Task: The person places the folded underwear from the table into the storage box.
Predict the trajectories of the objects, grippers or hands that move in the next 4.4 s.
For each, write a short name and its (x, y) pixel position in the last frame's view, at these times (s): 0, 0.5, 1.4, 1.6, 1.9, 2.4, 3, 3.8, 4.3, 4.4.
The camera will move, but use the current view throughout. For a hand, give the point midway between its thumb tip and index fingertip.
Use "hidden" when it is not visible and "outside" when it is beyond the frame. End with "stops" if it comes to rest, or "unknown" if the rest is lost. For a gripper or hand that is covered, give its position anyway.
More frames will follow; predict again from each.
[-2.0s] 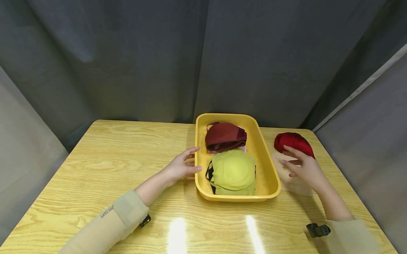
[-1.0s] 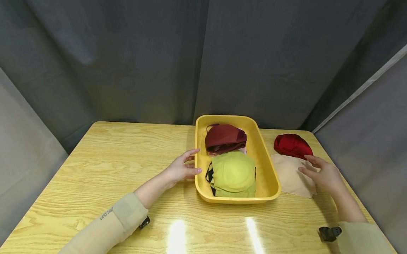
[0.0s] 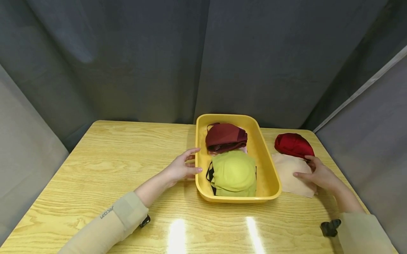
beige folded bra: (294, 174) (294, 174) (294, 173) (294, 172) (295, 171) (296, 169) (301, 162) (301, 149) (285, 150) (280, 151)
right hand: (303, 163) (300, 163) (302, 163) (302, 162) (300, 162) (300, 160) (308, 152) (311, 140) (296, 142) (292, 142)

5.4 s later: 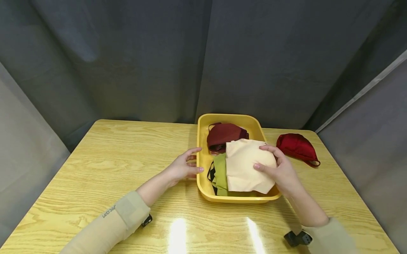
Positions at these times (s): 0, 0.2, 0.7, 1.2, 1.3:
beige folded bra: (250, 166) (245, 169) (240, 172) stops
right hand: (261, 156) (256, 158) (249, 161) stops

